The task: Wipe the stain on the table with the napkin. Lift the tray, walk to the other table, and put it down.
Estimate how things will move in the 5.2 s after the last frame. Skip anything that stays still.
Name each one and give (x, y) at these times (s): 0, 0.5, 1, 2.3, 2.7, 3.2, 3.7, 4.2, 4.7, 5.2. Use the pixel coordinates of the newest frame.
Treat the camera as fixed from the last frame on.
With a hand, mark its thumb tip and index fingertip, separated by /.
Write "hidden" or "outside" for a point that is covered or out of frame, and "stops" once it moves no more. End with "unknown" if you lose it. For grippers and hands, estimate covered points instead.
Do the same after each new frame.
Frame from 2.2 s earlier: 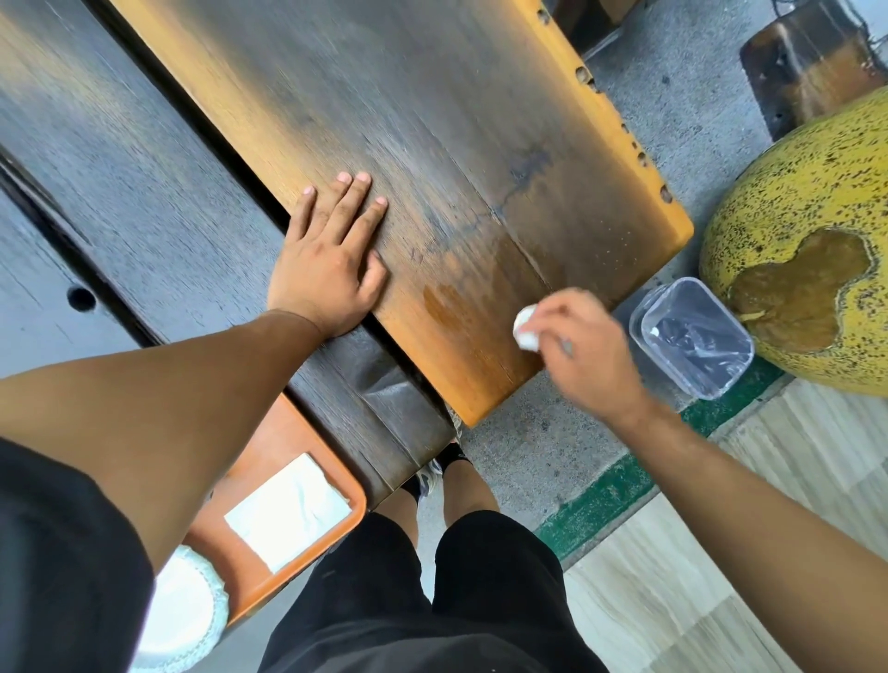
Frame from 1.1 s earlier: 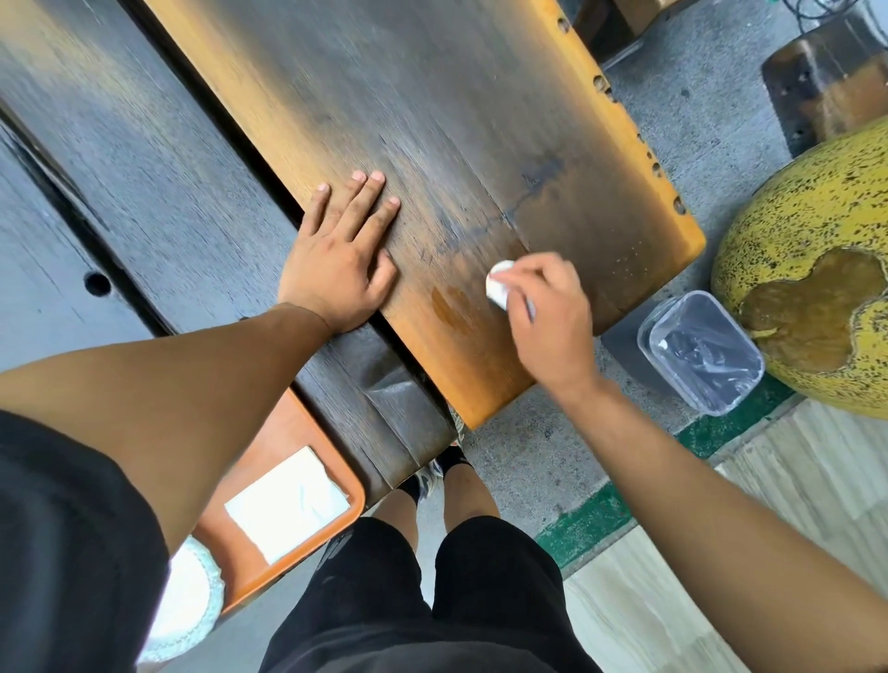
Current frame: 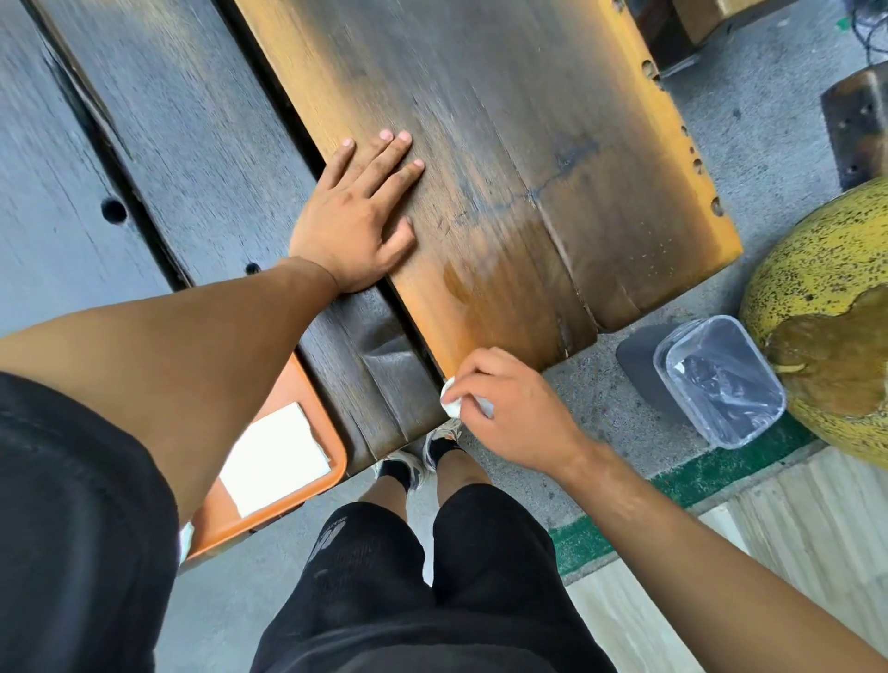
crumpled white napkin: (455, 398) (447, 323) (354, 336) (248, 384) stops
orange tray with dishes: (236, 451) (236, 451) (236, 451) (236, 451) (236, 451) (236, 451) (236, 451) (236, 451) (236, 451) (213, 434)
left hand: (404, 217)/(409, 158) (390, 217)/(398, 162) (202, 201)/(190, 147) outside outside (158, 660)/outside (195, 639)/(207, 645) (116, 644)/(137, 670) (24, 562)/(55, 561) (41, 511)/(68, 511)
right hand: (466, 391)/(452, 396) (453, 313)/(433, 297) (346, 329)/(321, 335) (254, 391)/(245, 364) (365, 418)/(360, 407) (402, 559)/(405, 586) (366, 543)/(383, 545) (357, 506)/(369, 526) (336, 400)/(325, 418) (313, 382)/(320, 378)

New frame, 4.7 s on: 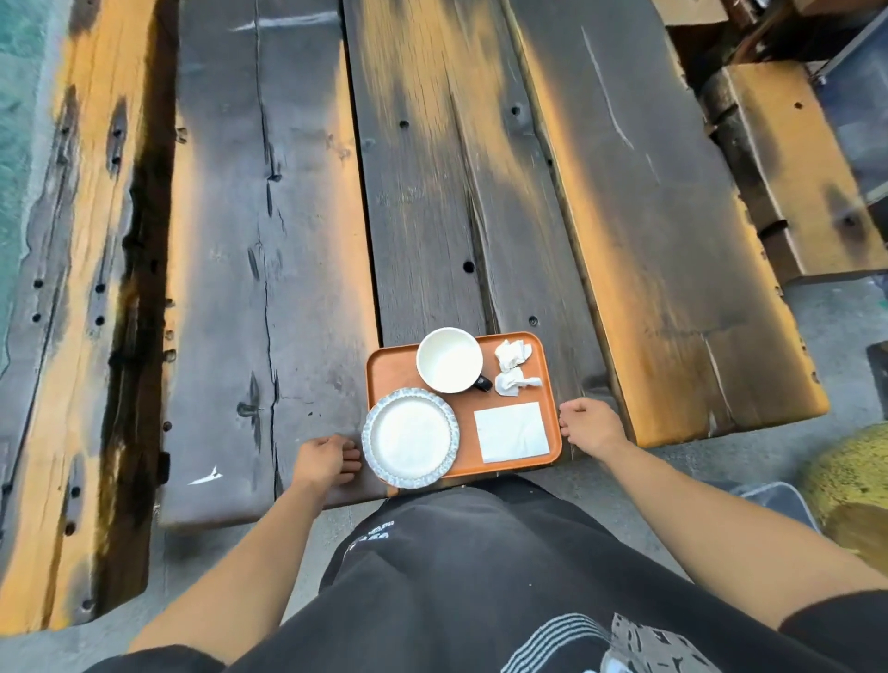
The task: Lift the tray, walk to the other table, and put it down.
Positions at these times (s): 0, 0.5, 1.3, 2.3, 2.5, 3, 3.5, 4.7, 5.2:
crumpled white napkin: (513, 382) (513, 382) (512, 384) (492, 450) (487, 479) (440, 552) outside outside outside
orange tray with dishes: (462, 408) (463, 407) (460, 410) (438, 487) (438, 523) (409, 615) outside outside outside
left hand: (341, 441)/(354, 449) (361, 414)/(374, 420) (360, 421)/(373, 420) (329, 517)/(341, 520) (327, 570)/(340, 573) outside outside outside outside
right hand: (565, 410)/(557, 418) (551, 395)/(551, 395) (553, 396)/(550, 397) (536, 458)/(535, 459) (531, 478)/(531, 481) (484, 537)/(480, 538) (344, 636)/(343, 641) outside outside

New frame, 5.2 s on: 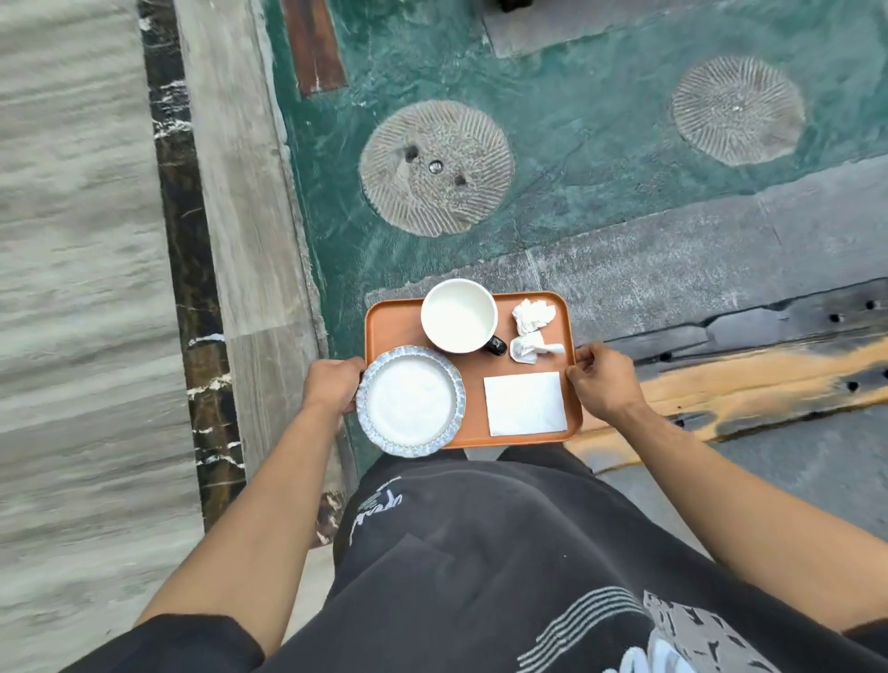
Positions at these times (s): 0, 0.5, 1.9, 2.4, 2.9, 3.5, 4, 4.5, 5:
crumpled white napkin: (531, 347) (499, 178) outside outside outside outside outside outside outside
orange tray with dishes: (472, 370) (442, 196) outside outside outside outside outside outside outside
left hand: (360, 360)/(364, 370) (341, 181)/(344, 187) outside outside outside outside outside outside outside
right hand: (576, 364)/(574, 361) (539, 204)/(539, 203) outside outside outside outside outside outside outside

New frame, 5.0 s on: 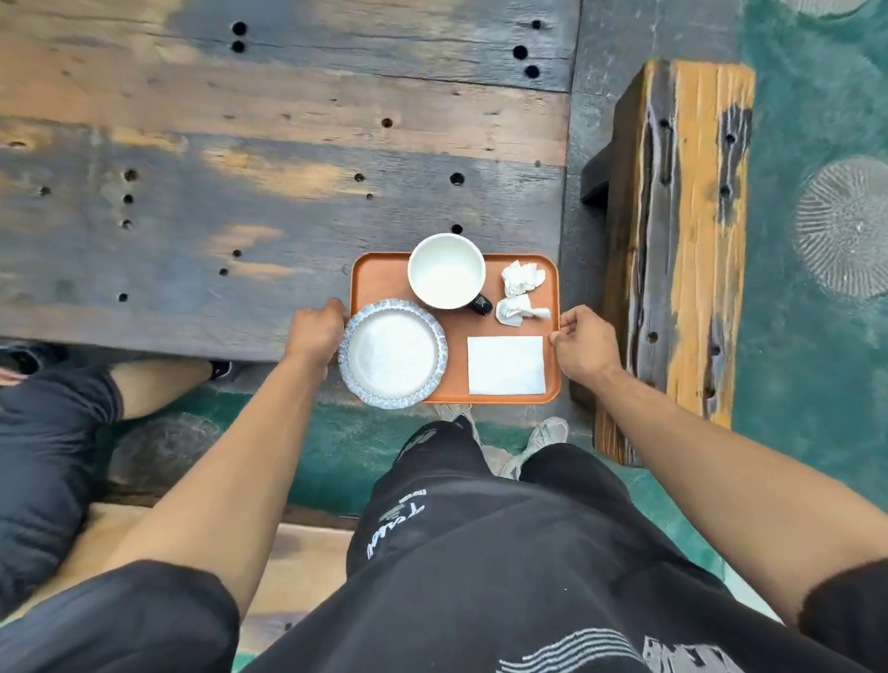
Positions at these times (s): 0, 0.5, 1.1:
crumpled white napkin: (518, 311) (519, 295) (511, 291)
orange tray with dishes: (454, 329) (455, 309) (448, 304)
left hand: (338, 303)/(347, 323) (344, 280)/(353, 299) (340, 272)/(351, 291)

